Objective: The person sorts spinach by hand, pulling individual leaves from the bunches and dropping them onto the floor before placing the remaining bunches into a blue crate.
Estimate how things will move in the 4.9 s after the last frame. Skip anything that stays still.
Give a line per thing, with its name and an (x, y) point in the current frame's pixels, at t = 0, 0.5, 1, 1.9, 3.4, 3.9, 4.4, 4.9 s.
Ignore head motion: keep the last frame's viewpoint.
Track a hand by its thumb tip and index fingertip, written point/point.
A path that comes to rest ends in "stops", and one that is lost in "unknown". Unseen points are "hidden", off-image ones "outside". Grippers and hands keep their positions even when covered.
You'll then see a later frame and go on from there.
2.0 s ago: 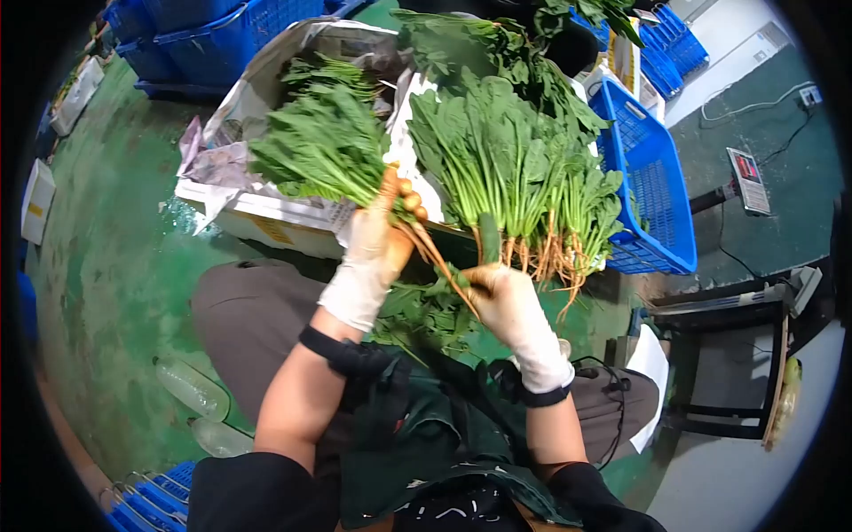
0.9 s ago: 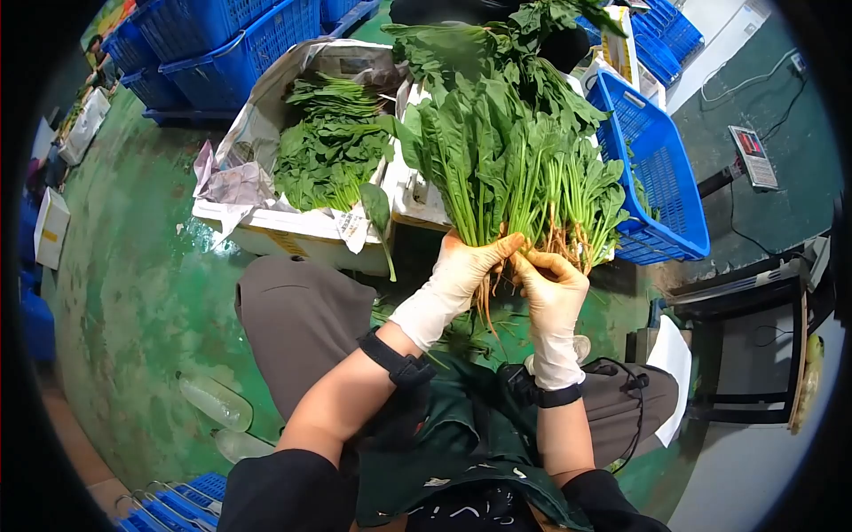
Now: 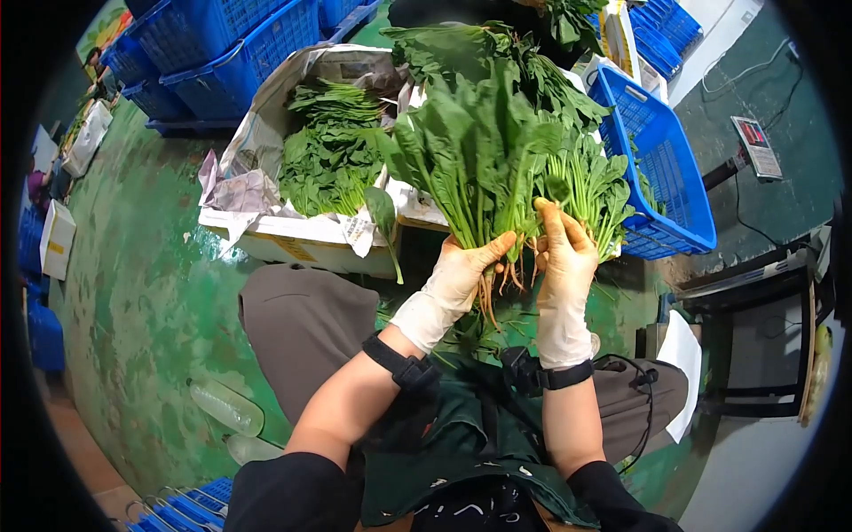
spinach bunch with roots: (473, 173) (459, 175) (464, 179) (479, 184) (426, 189) (479, 183) (435, 171) (459, 179)
left hand: (509, 238)/(505, 224) (495, 226)/(505, 209) (496, 229)/(508, 214) (502, 249)/(505, 227) (474, 211)/(479, 213) (510, 234)/(511, 237) (492, 217)/(496, 205) (488, 234)/(487, 218)
right hand: (553, 209)/(543, 211) (527, 259)/(538, 250) (508, 259)/(522, 245) (519, 235)/(524, 228) (533, 212)/(537, 215) (535, 265)/(536, 262) (521, 246)/(532, 236) (497, 255)/(500, 249)

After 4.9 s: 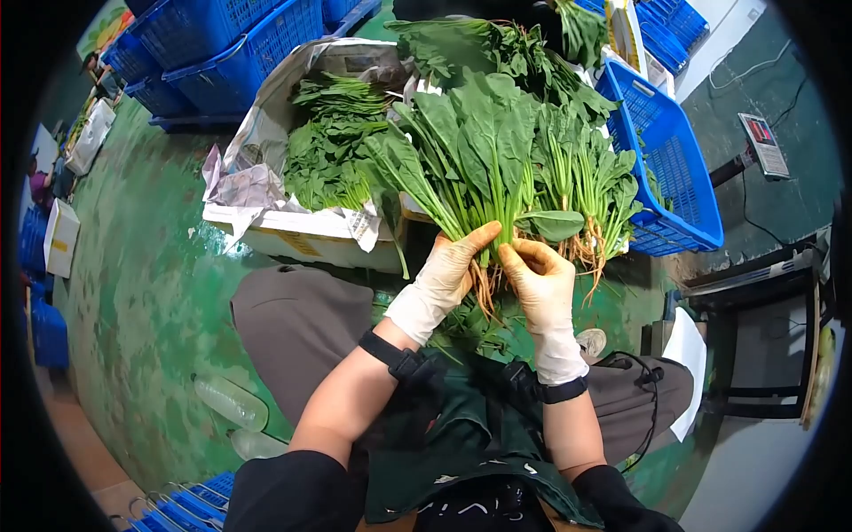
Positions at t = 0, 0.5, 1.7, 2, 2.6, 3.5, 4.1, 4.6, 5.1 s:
spinach bunch with roots: (466, 173) (410, 162) (476, 174) (471, 173) (457, 181) (447, 164) (447, 167) (471, 170) (437, 171)
left hand: (495, 229)/(494, 213) (435, 191)/(457, 182) (512, 233)/(506, 217) (493, 226)/(500, 212) (490, 235)/(484, 215) (457, 230)/(480, 208) (472, 256)/(493, 205) (496, 240)/(512, 220) (471, 214)/(488, 204)
right hand: (504, 251)/(508, 244) (513, 240)/(528, 237) (528, 253)/(531, 250) (560, 257)/(545, 252) (505, 267)/(521, 251) (536, 257)/(520, 255) (555, 201)/(576, 197) (505, 266)/(514, 250) (555, 190)/(576, 183)

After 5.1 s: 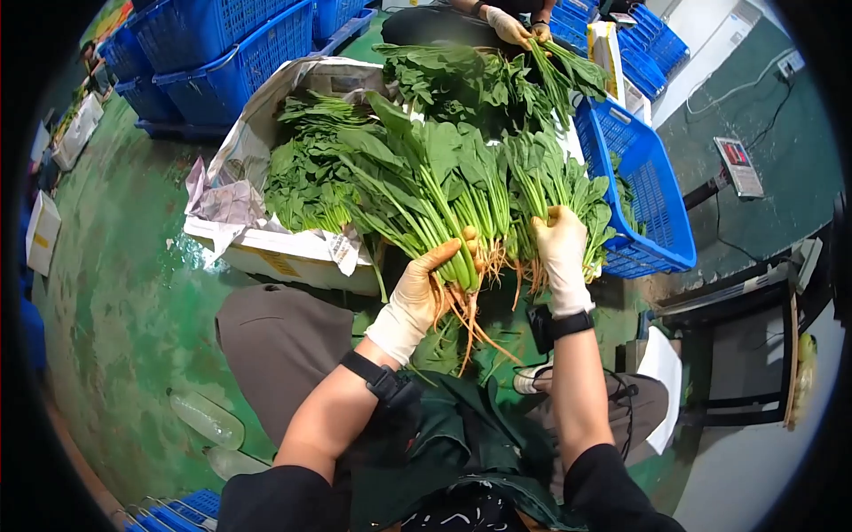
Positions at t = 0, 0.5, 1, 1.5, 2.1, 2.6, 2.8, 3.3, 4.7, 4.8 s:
spinach bunch with roots: (419, 199) (447, 193) (444, 202) (525, 214) (581, 255) (596, 256) (623, 260) (743, 264) hidden hidden
spinach bunch with roots: hidden hidden hidden hidden hidden hidden hidden hidden (572, 179) (592, 172)
left hand: (451, 242)/(467, 232) (488, 257)/(478, 234) (468, 250)/(483, 253) (508, 290)/(500, 254) (529, 293)/(522, 271) (568, 274)/(559, 256) (557, 272)/(553, 269) (531, 314)/(526, 306) (532, 326)/(540, 298) (531, 319)/(532, 297)
right hand: (531, 218)/(551, 212) (500, 274)/(503, 265) (531, 283)/(518, 281) (477, 282)/(506, 250) (588, 294)/(546, 258) (588, 298)/(561, 262) (618, 291)/(592, 254) (736, 277)/(724, 249) (591, 220)/(596, 232) (614, 202)/(605, 215)

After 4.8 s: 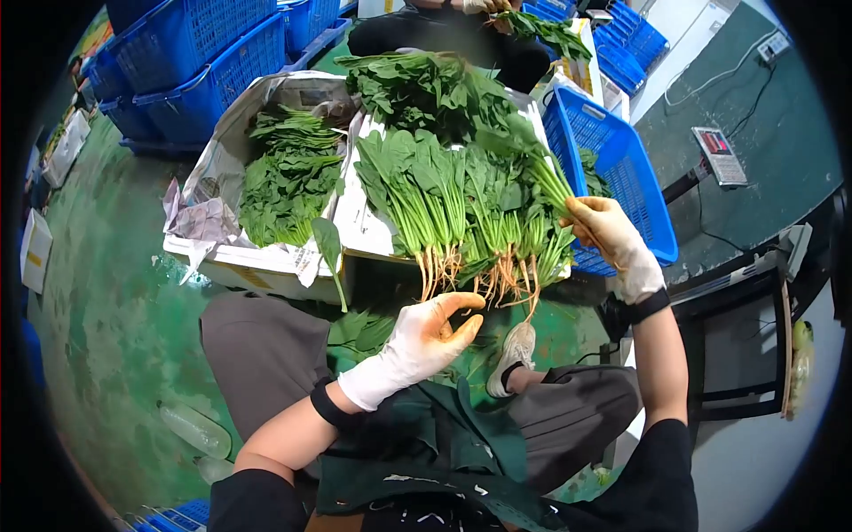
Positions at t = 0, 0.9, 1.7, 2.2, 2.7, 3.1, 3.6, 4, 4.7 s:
spinach bunch with roots: (543, 170) (446, 205) (440, 221) (338, 160) (312, 205) (346, 204) (331, 206) (400, 190) (398, 207)
left hand: (475, 326)/(477, 303) (453, 272)/(459, 255) (441, 271)/(445, 265) (362, 213)/(376, 196) (367, 229)/(363, 231) (390, 238)/(395, 239) (384, 230)/(392, 230) (432, 254)/(431, 236) (433, 261)/(436, 263)
right hand: (568, 200)/(561, 214) (507, 301)/(497, 298) (465, 279)/(468, 281) (445, 350)/(447, 354) (416, 244)/(441, 244) (439, 234)/(452, 235) (491, 205)/(473, 217) (436, 280)/(450, 269) (436, 283)/(444, 276)

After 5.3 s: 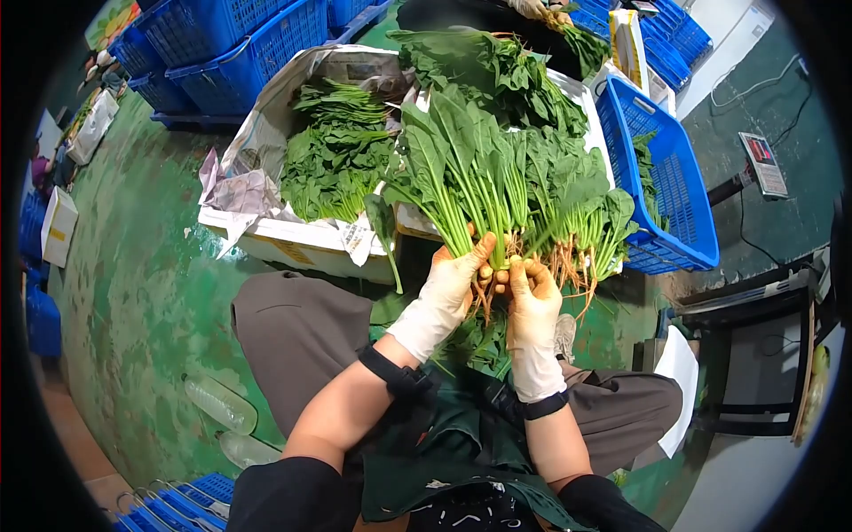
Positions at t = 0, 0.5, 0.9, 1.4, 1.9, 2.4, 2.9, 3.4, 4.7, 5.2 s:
spinach bunch with roots: (459, 186) (477, 165) (460, 178) (448, 179) (351, 159) (391, 175) (459, 178) (373, 162) (468, 204) (459, 190)
left hand: (489, 236)/(491, 234) (484, 237)/(501, 236) (486, 240)/(493, 231) (485, 244)/(491, 238) (396, 194)/(408, 183) (446, 213)/(442, 213) (498, 241)/(494, 229) (426, 196)/(436, 193) (507, 258)/(508, 243) (512, 267)/(504, 243)
right hand: (516, 265)/(517, 260) (499, 277)/(509, 264) (491, 265)/(503, 254) (492, 264)/(502, 256) (501, 279)/(505, 280) (546, 190)/(548, 197) (501, 259)/(506, 253) (547, 230)/(566, 231) (540, 277)/(533, 274) (519, 254)/(529, 249)

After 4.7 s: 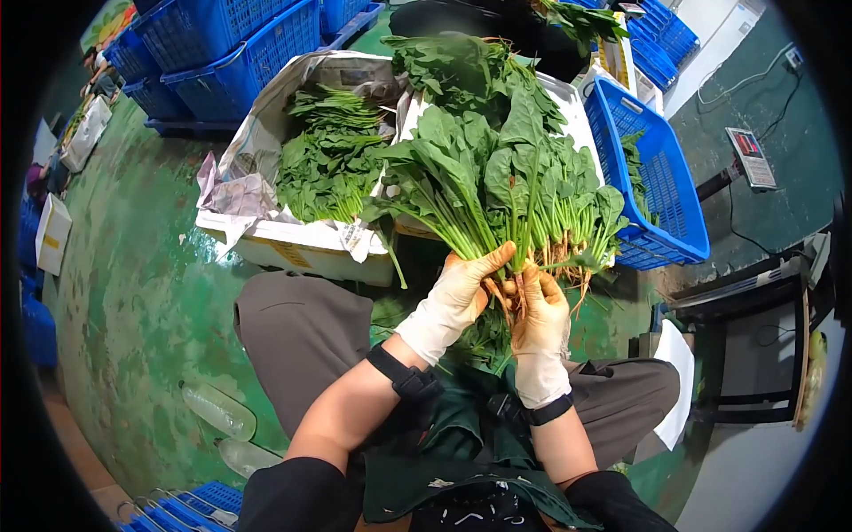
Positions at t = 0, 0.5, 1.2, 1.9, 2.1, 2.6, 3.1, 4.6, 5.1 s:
spinach bunch with roots: (466, 199) (457, 186) (466, 190) (465, 191) (466, 192) (459, 202) (412, 189) (426, 190) (441, 187)
left hand: (505, 249)/(505, 236) (510, 258)/(501, 236) (506, 248)/(500, 234) (506, 254)/(503, 236) (509, 253)/(502, 236) (498, 248)/(502, 238) (450, 209)/(461, 198) (482, 231)/(487, 226) (484, 231)/(487, 225)
right hand: (537, 267)/(529, 265) (516, 245)/(526, 241) (510, 264)/(528, 250) (519, 270)/(521, 266) (517, 269)/(520, 260) (520, 262)/(517, 259) (532, 218)/(522, 234) (549, 218)/(546, 221) (573, 221)/(568, 225)

